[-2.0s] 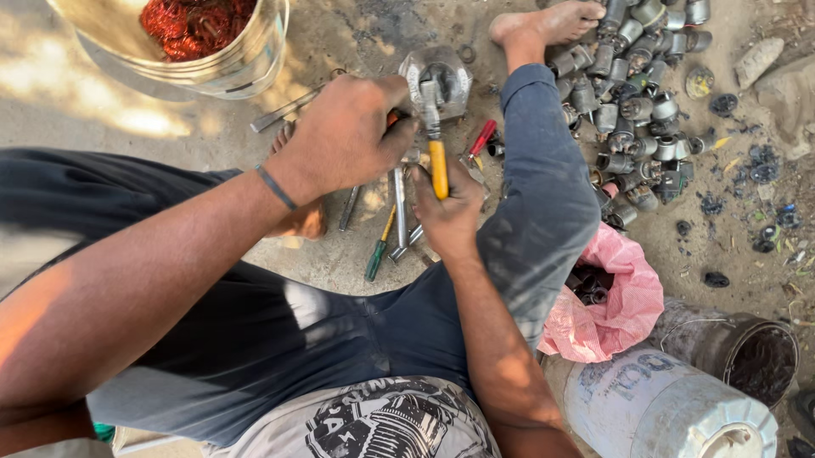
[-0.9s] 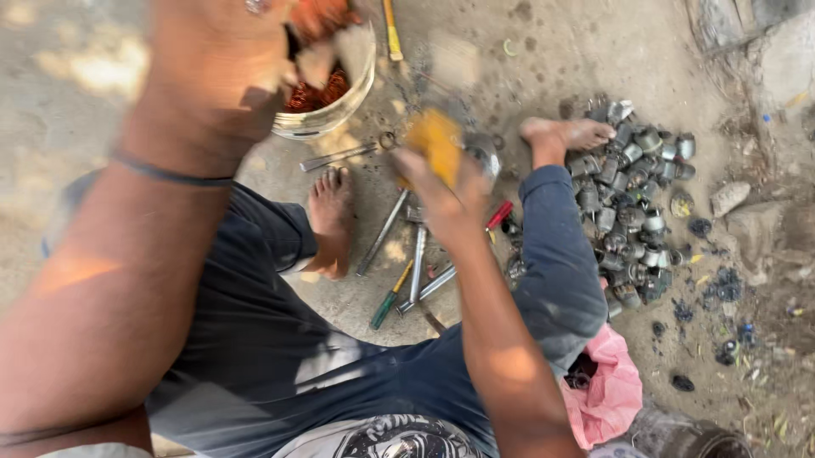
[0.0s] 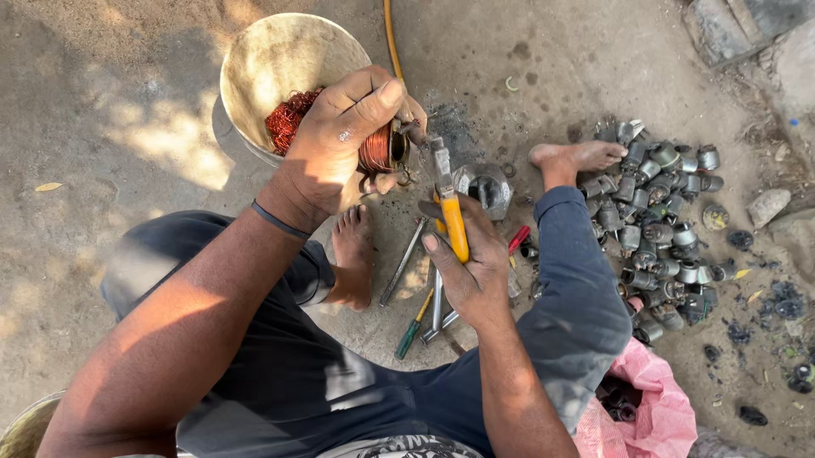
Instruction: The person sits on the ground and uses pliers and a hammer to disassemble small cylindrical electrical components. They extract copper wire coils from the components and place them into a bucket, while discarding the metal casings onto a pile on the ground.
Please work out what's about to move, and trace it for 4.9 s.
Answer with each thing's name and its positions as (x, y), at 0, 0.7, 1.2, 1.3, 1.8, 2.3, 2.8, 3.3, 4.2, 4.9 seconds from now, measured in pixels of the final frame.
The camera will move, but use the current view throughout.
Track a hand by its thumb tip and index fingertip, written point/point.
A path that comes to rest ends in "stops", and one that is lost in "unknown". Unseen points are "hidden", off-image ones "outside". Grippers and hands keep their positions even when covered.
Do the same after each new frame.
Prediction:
yellow-handled pliers: (448, 201) (506, 197) (439, 211) (432, 210) (425, 214) (424, 213) (444, 249) (490, 208) (634, 342) (526, 257)
copper coil bobbin: (382, 149) (400, 150) (385, 148) (387, 152) (391, 150) (395, 148) (399, 146) (414, 136) (506, 142) (509, 160)
left hand: (394, 84)/(403, 110) (421, 104)/(411, 127) (402, 104)/(410, 120) (406, 101)/(404, 123) (423, 127)/(407, 120) (427, 121)/(397, 120) (388, 99)/(417, 138) (433, 134)/(429, 123) (526, 162)/(519, 137) (514, 132)/(523, 147)
right hand: (423, 238)/(427, 207) (476, 222)/(483, 199) (424, 243)/(433, 218) (421, 241)/(435, 216) (415, 239)/(428, 234) (413, 241)/(429, 236) (433, 290)/(420, 291) (471, 238)/(465, 233) (657, 354)/(656, 343) (501, 286)/(501, 262)

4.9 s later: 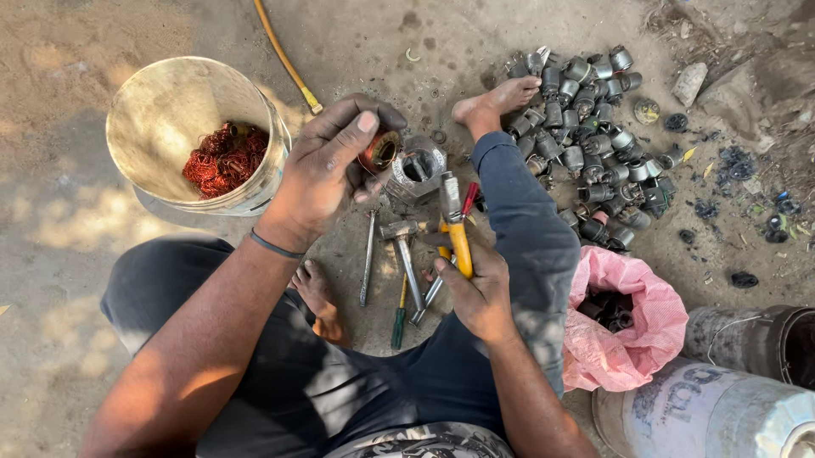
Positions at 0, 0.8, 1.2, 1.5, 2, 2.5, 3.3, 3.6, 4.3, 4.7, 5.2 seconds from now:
yellow-handled pliers: (456, 228) (436, 223) (429, 240) (428, 240) (424, 241) (427, 224) (448, 217) (412, 231) (398, 230) (388, 218) (406, 221)
copper coil bobbin: (379, 149) (392, 169) (397, 179) (401, 185) (400, 179) (391, 168) (389, 157) (387, 146) (375, 141) (361, 135) (382, 147)
left hand: (368, 121)/(390, 131) (407, 162)/(405, 152) (427, 171)/(409, 165) (404, 144)/(405, 169) (399, 132)/(421, 169) (388, 130)/(395, 146) (375, 130)/(394, 135) (378, 129)/(376, 131) (384, 143)/(370, 131) (380, 140)/(362, 128) (409, 152)/(384, 141)
right hand: (443, 264)/(435, 241) (434, 258)/(436, 237) (424, 269)/(426, 268) (421, 275)/(417, 280) (424, 281)/(411, 279) (416, 257)/(422, 241) (430, 250)/(434, 235) (405, 272)/(392, 262) (388, 269)/(378, 258) (382, 257)/(372, 250) (396, 244)/(388, 240)

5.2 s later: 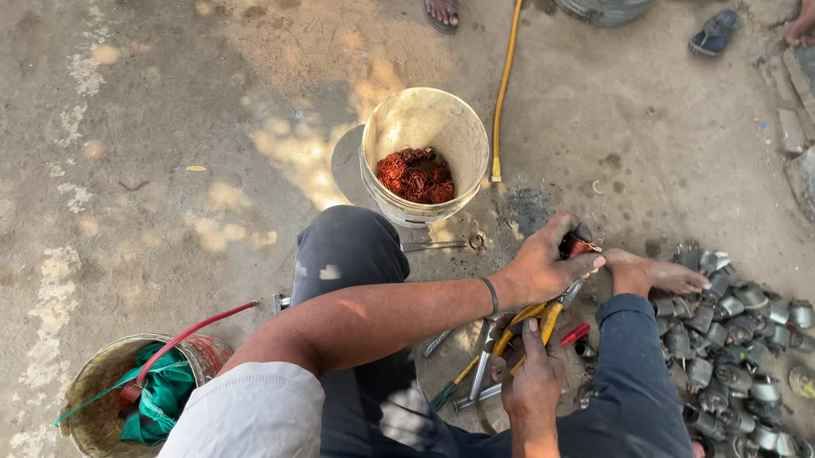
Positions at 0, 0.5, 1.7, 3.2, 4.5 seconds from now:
yellow-handled pliers: (550, 313) (601, 295) (481, 284) (480, 280) (485, 286)
copper coil bobbin: (581, 248) hidden (513, 279) (511, 277) (520, 284)
steel-handled hammer: hidden hidden (471, 342) (765, 341) outside
left hand: (603, 268)/(584, 244) (599, 322)/(573, 307) (467, 280)/(469, 272) (465, 275)/(468, 269) (477, 294)/(472, 287)
right hand: (531, 324)/(522, 315) (575, 312)/(569, 319) (455, 358)/(464, 361) (694, 312)/(697, 320) outside

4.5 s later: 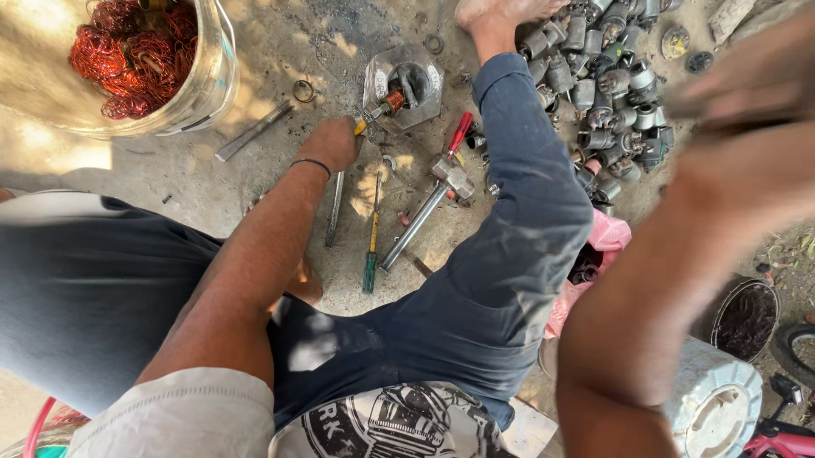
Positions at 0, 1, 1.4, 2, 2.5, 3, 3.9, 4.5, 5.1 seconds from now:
yellow-handled pliers: (360, 126) (365, 128) (361, 130) (364, 125) (361, 127) (377, 119) (368, 112) (360, 123) (361, 120)
copper coil bobbin: (395, 99) (402, 95) (402, 97) (407, 95) (398, 90) (419, 106) (412, 91) (402, 91) (403, 83)
steel-handled hammer: (751, 108) (519, 114) (487, 114) (711, 76) (413, 121) (539, 88) (461, 115) (782, 93) (542, 77)
left hand: (357, 140)/(349, 135) (370, 153)/(356, 141) (366, 155)/(350, 146) (350, 148)/(345, 125) (347, 140)/(344, 121) (360, 129)/(360, 119) (358, 123)/(357, 110) (352, 146)/(346, 136) (357, 143)/(349, 139)

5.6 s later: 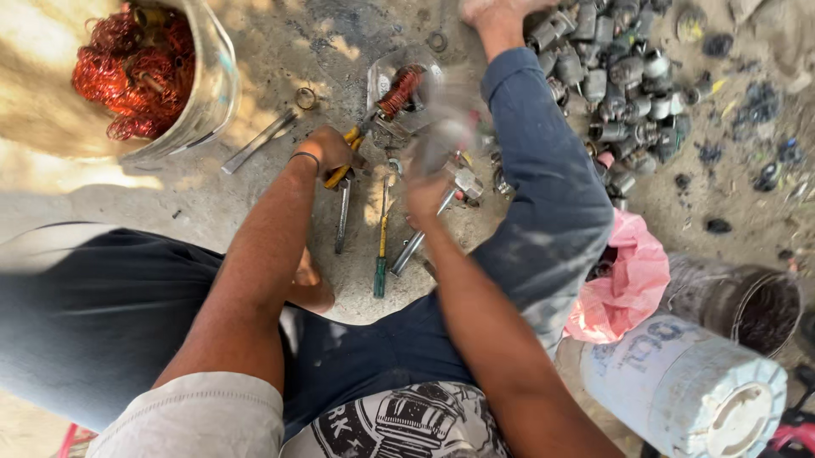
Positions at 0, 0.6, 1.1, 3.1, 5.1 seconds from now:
yellow-handled pliers: (352, 137) (359, 123) (363, 123) hidden (285, 0)
copper coil bobbin: (399, 93) (407, 78) (413, 91) hidden (379, 45)
steel-handled hammer: (442, 127) (492, 104) (457, 108) (366, 180) (366, 180)
unwound copper wire: hidden hidden hidden (417, 146) (441, 271)
left hand: (363, 163)/(345, 166) (355, 149)/(347, 129) (342, 134)/(341, 125) unknown
right hand: (418, 144)/(425, 152) (428, 136)/(439, 149) (424, 129)/(439, 133) (463, 246)/(464, 234) (448, 182)/(453, 215)

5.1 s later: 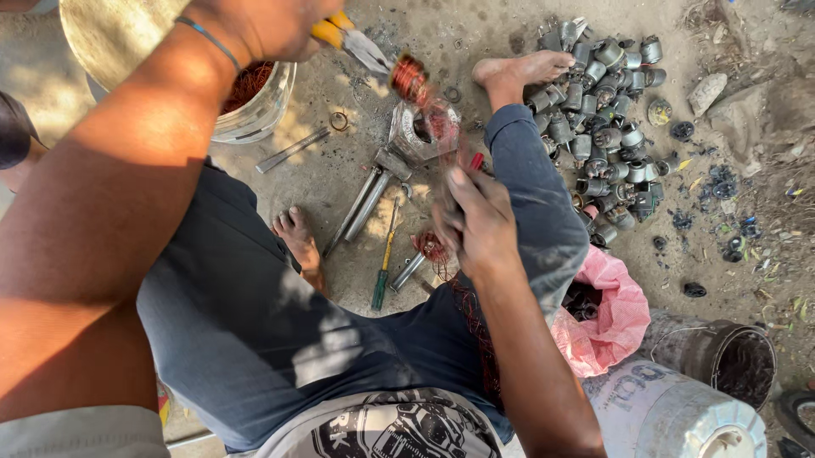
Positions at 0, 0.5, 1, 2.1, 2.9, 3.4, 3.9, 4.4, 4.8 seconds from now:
yellow-handled pliers: (340, 33) (346, 34) (354, 34) hidden (350, 79) (373, 92) (387, 118) (392, 129) (402, 114)
copper coil bobbin: (407, 76) (412, 74) (416, 71) hidden (414, 113) (430, 127) (440, 164) (443, 175) (456, 151)
unwound copper wire: (443, 242) (504, 282) (537, 263) (579, 280) (529, 142) stops
right hand: (456, 171)/(456, 202) (615, 308)/(613, 338) (686, 241)/(790, 242) (590, 293)/(568, 298) (495, 207)/(544, 175) (561, 178)/(600, 159) (405, 163)/(440, 138) (414, 170)/(444, 155) (424, 154)/(461, 126)

